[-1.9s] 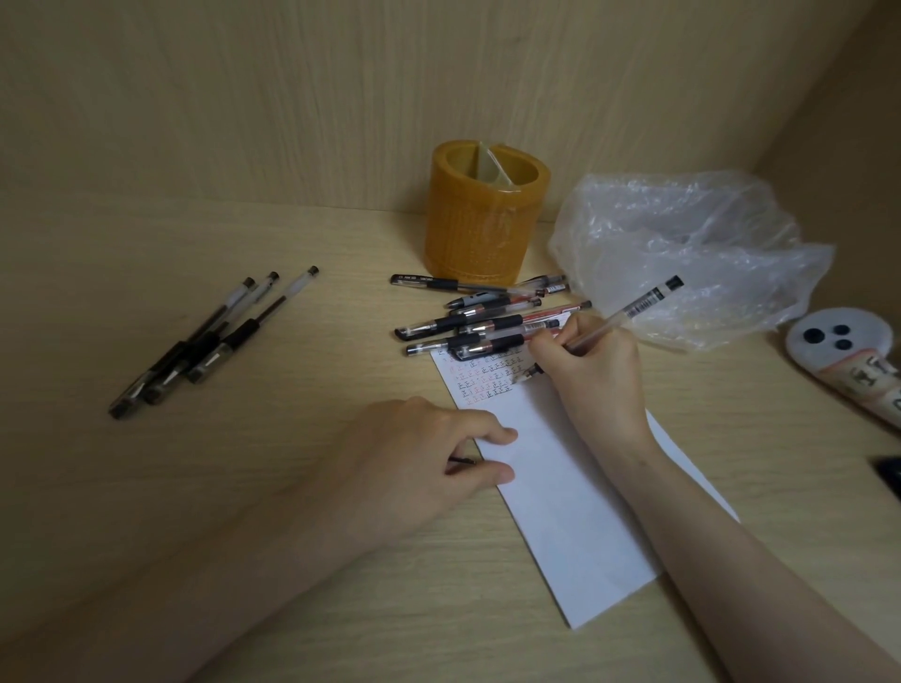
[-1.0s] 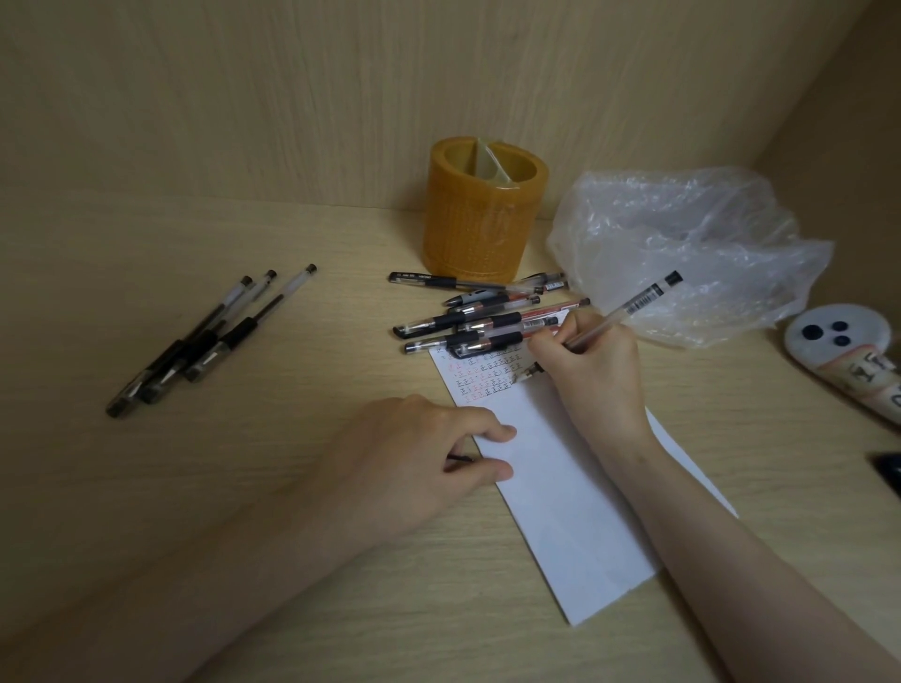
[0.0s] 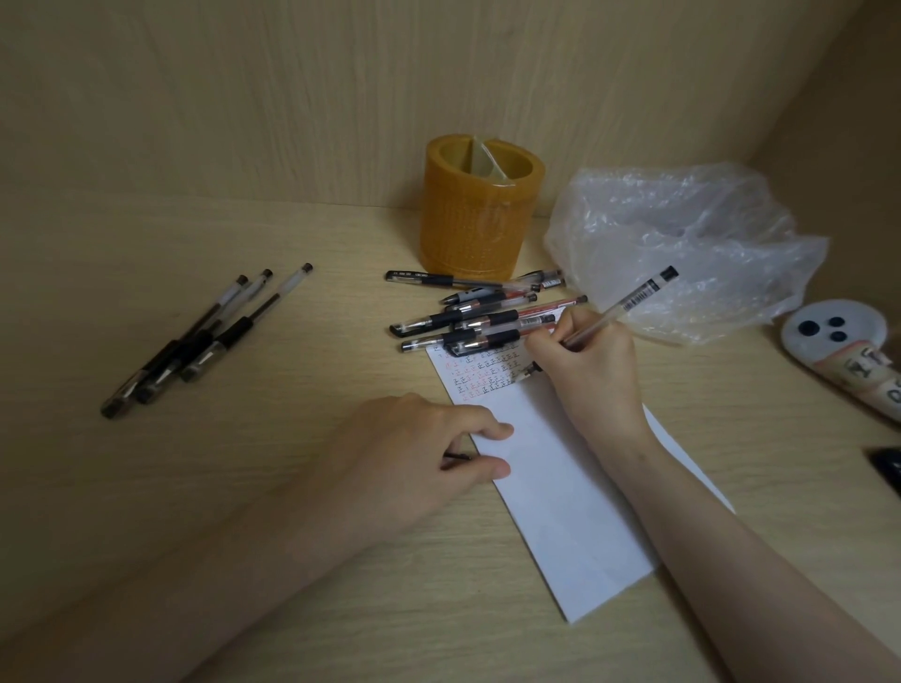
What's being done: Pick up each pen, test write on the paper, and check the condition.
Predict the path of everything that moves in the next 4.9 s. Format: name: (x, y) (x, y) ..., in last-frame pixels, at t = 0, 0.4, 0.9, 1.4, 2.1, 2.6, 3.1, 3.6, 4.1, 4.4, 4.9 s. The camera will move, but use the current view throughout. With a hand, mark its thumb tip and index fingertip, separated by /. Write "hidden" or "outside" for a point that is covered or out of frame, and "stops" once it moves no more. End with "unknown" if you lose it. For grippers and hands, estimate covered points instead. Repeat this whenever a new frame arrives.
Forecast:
clear gel pen with black grip: (594, 325) (616, 319) (589, 323) (545, 346) (531, 343) (511, 304) (473, 291) (461, 319) stops
clear gel pen with black grip: (248, 323) (248, 323) (248, 323) (248, 323) (248, 323) (248, 323) (248, 323) (248, 323) (258, 325) (368, 300) (482, 330)
left hand: (528, 464)/(532, 422) (524, 462)/(530, 418) (478, 388)/(488, 325) (489, 405)/(500, 321) (479, 379)/(466, 407) (477, 357)/(469, 379) (415, 292)/(423, 281) (337, 295)/(345, 266) (277, 307)/(276, 300) (395, 292)/(406, 277) (471, 355)/(469, 347)
right hand: (535, 334)/(553, 359) (548, 312)/(577, 341) (556, 276)/(536, 330) (495, 319)/(489, 365) (481, 348)/(492, 362) (489, 312)/(467, 317) (537, 283)/(503, 317) (559, 291)/(533, 316) (540, 306)/(521, 329) (511, 300)/(497, 307) (530, 293)/(501, 293)

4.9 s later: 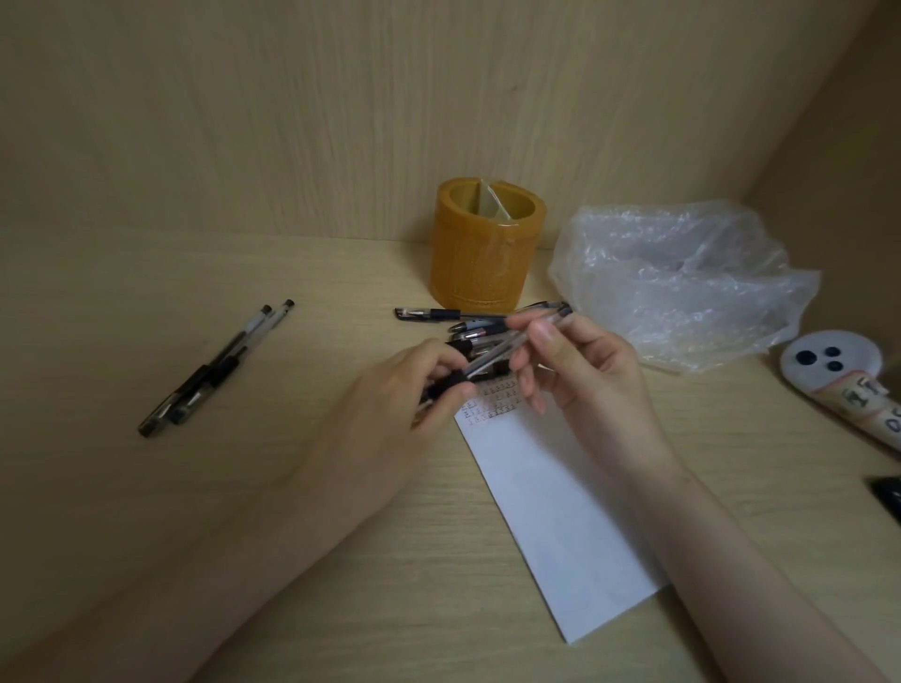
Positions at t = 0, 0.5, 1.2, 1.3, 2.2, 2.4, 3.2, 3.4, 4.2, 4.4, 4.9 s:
clear gel pen with black grip: (486, 360) (513, 369) (604, 348) (598, 351) (593, 356) (592, 357) (597, 356) (596, 355) (594, 356) (597, 355) (628, 344)
left hand: (477, 382)/(475, 375) (486, 378)/(495, 387) (532, 473)/(537, 417) (534, 482)/(535, 420) (528, 479)/(530, 421) (528, 477)/(529, 421) (528, 479)/(529, 423) (525, 478)/(527, 423) (528, 476)/(527, 422) (527, 478)/(526, 423) (519, 464)/(521, 408)
right hand: (531, 327)/(505, 325) (497, 366)/(521, 358) (540, 320)/(556, 359) (522, 333)/(559, 374) (541, 357)/(555, 384) (540, 357)/(555, 383) (544, 360)/(559, 384) (542, 361)/(559, 385) (541, 362)/(558, 386) (543, 361)/(560, 383) (571, 308)/(595, 355)

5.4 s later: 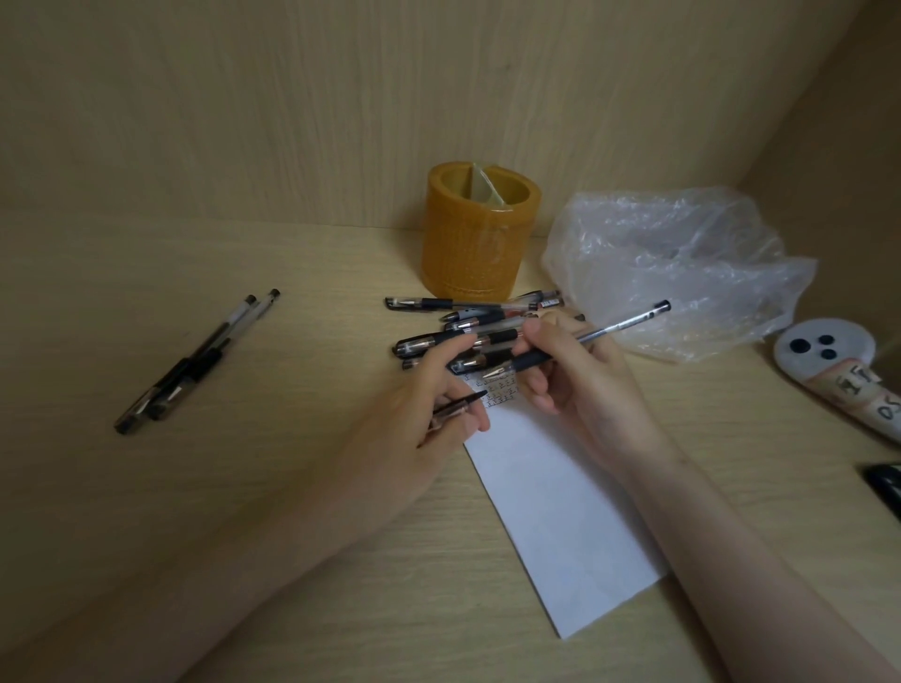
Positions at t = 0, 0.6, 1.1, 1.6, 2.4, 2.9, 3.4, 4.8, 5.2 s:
clear gel pen with black grip: (577, 342) (534, 360) (532, 353) (465, 288) (432, 314) stops
clear gel pen with black grip: (214, 353) (214, 353) (214, 353) (214, 353) (214, 353) (186, 398) (184, 396) (504, 359) (538, 374)
left hand: (485, 413)/(486, 328) (477, 398)/(477, 361) (472, 375)/(470, 391) (423, 301)/(424, 276) (300, 318)/(315, 301) (293, 329)/(304, 317) (284, 339)/(295, 322) (472, 375)/(486, 398) (525, 405)/(502, 414)
right hand: (525, 321)/(519, 352) (482, 370)/(496, 370) (484, 364)/(491, 363) (562, 285)/(508, 335) (562, 297)/(525, 330) (552, 306)/(520, 333) (550, 305)/(518, 338) (491, 352)/(497, 352) (487, 365)/(510, 375)

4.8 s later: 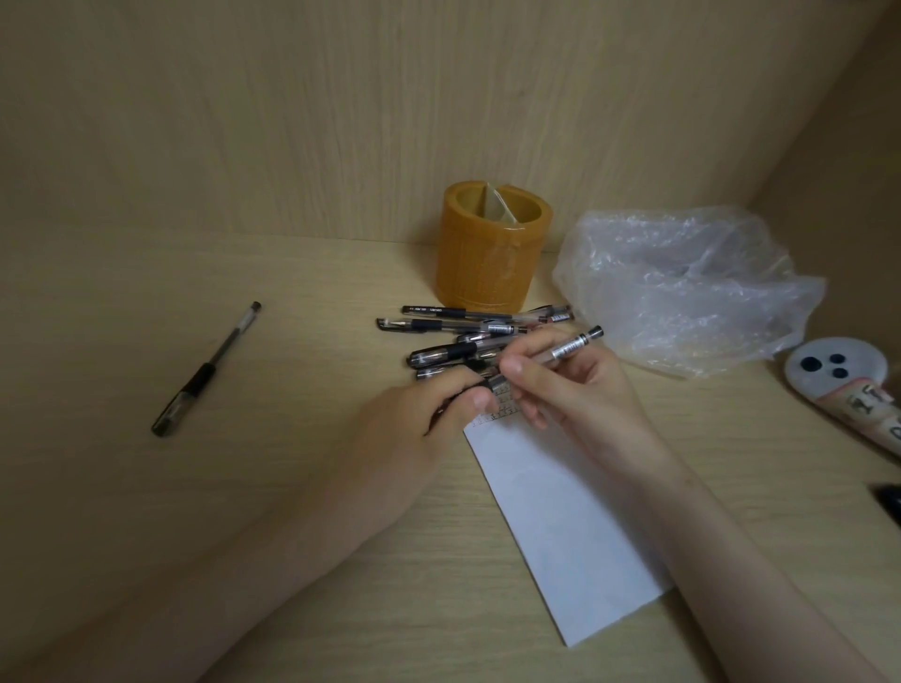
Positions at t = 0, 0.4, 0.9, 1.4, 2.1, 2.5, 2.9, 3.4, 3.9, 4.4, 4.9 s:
clear gel pen with black grip: (514, 370) (546, 385) (608, 354) (602, 358) (600, 357) (600, 356) (602, 357) (599, 357) (601, 356) (640, 342) (560, 370)
left hand: (483, 386)/(497, 408) (534, 415)/(511, 424) (530, 491)/(533, 434) (533, 492)/(535, 439) (528, 485)/(532, 434) (529, 485)/(533, 434) (531, 488)/(534, 438) (528, 487)/(532, 435) (533, 489)/(535, 440) (501, 423)/(507, 371) (490, 413)/(494, 334)
right hand: (502, 364)/(507, 364) (498, 377)/(520, 387) (526, 339)/(562, 383) (546, 362)/(554, 389) (545, 360)/(558, 392) (545, 365)/(556, 394) (545, 363)/(558, 392) (543, 366)/(559, 394) (546, 365)/(563, 393) (598, 296)/(572, 342) (530, 339)/(564, 375)

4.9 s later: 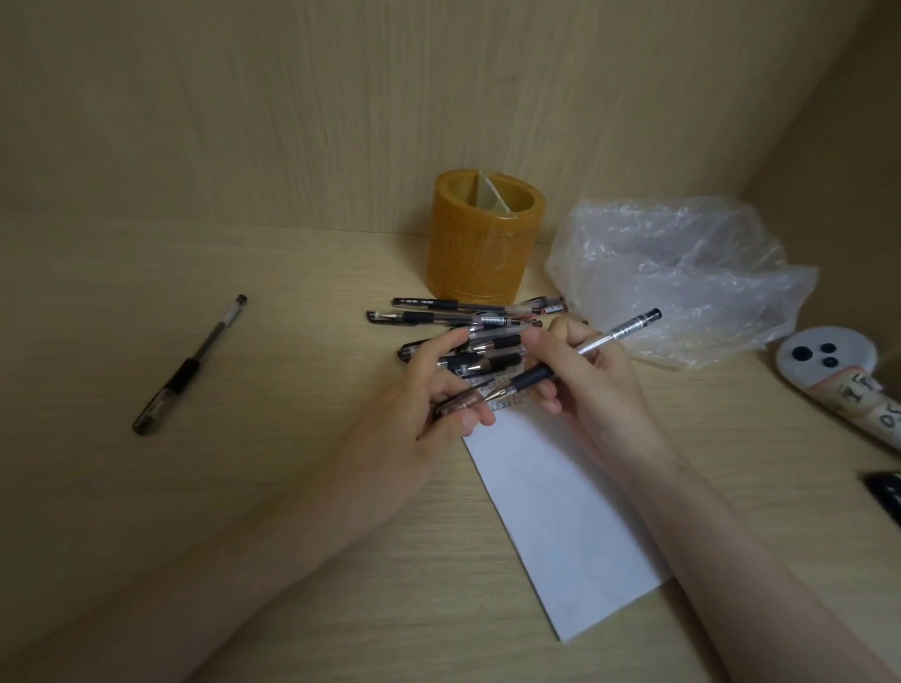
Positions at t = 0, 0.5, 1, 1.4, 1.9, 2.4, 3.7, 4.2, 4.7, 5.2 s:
clear gel pen with black grip: (556, 362) (536, 364) (518, 351) (481, 316) (470, 316) (469, 324) stops
clear gel pen with black grip: (191, 365) (191, 365) (191, 365) (191, 365) (191, 365) (185, 364) (548, 361) (632, 342) (605, 351) (604, 350)
left hand: (484, 407)/(487, 326) (477, 407)/(490, 355) (479, 391)/(484, 408) (426, 315)/(437, 293) (428, 322)/(427, 296) (228, 341)/(230, 293) (506, 375)/(519, 400) (553, 488)/(554, 410) (552, 487)/(550, 416) (550, 485)/(547, 415)
right hand: (524, 331)/(559, 367) (497, 356)/(505, 373) (499, 364)/(484, 356) (566, 297)/(516, 352) (564, 300)/(522, 353) (559, 304)/(518, 356) (503, 352)/(501, 360) (560, 310)/(544, 349) (543, 354)/(561, 380) (543, 355)/(560, 381)

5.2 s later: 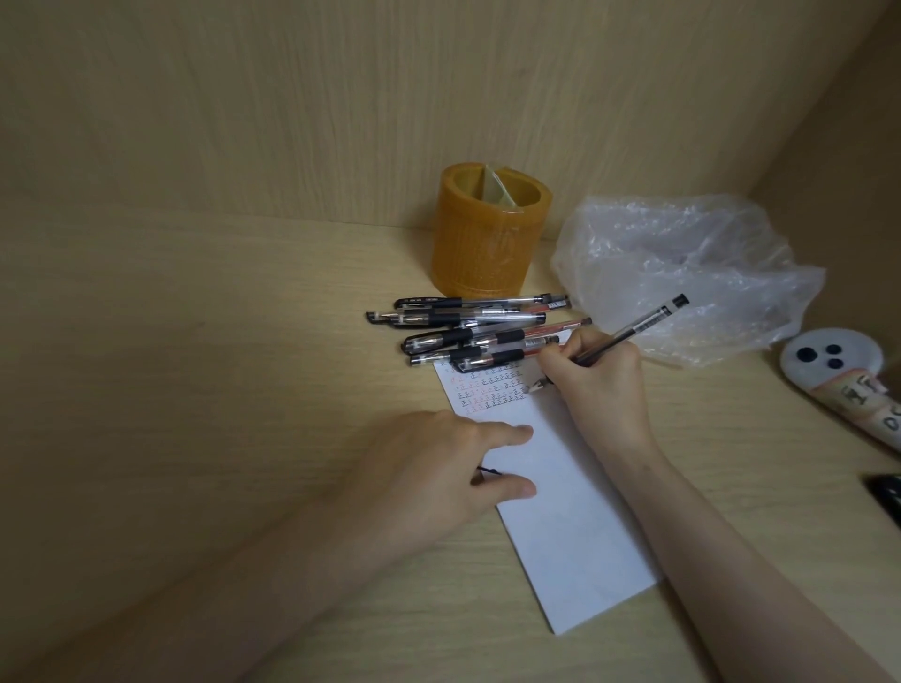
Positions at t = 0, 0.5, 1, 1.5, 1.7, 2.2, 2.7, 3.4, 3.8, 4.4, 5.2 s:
clear gel pen with black grip: (607, 345) (604, 344) (607, 344) (609, 344) (607, 344) (605, 346) (604, 345) (657, 334) (601, 337) (552, 353) (494, 325)
left hand: (550, 478)/(548, 409) (550, 479)/(547, 410) (549, 476)/(547, 407) (549, 478)/(547, 409) (549, 480)/(547, 410) (548, 477)/(546, 411) (548, 477)/(546, 411) (552, 458)/(543, 386) (483, 388)/(490, 315) (488, 383)/(497, 374) (453, 342)/(449, 354)
right hand: (545, 350)/(562, 376) (543, 353)/(559, 377) (545, 351)/(560, 375) (546, 353)/(564, 376) (543, 353)/(563, 376) (542, 353)/(563, 379) (540, 354)/(562, 378) (580, 300)/(605, 343) (553, 302)/(548, 337) (499, 350)/(521, 363) (563, 304)/(561, 330)

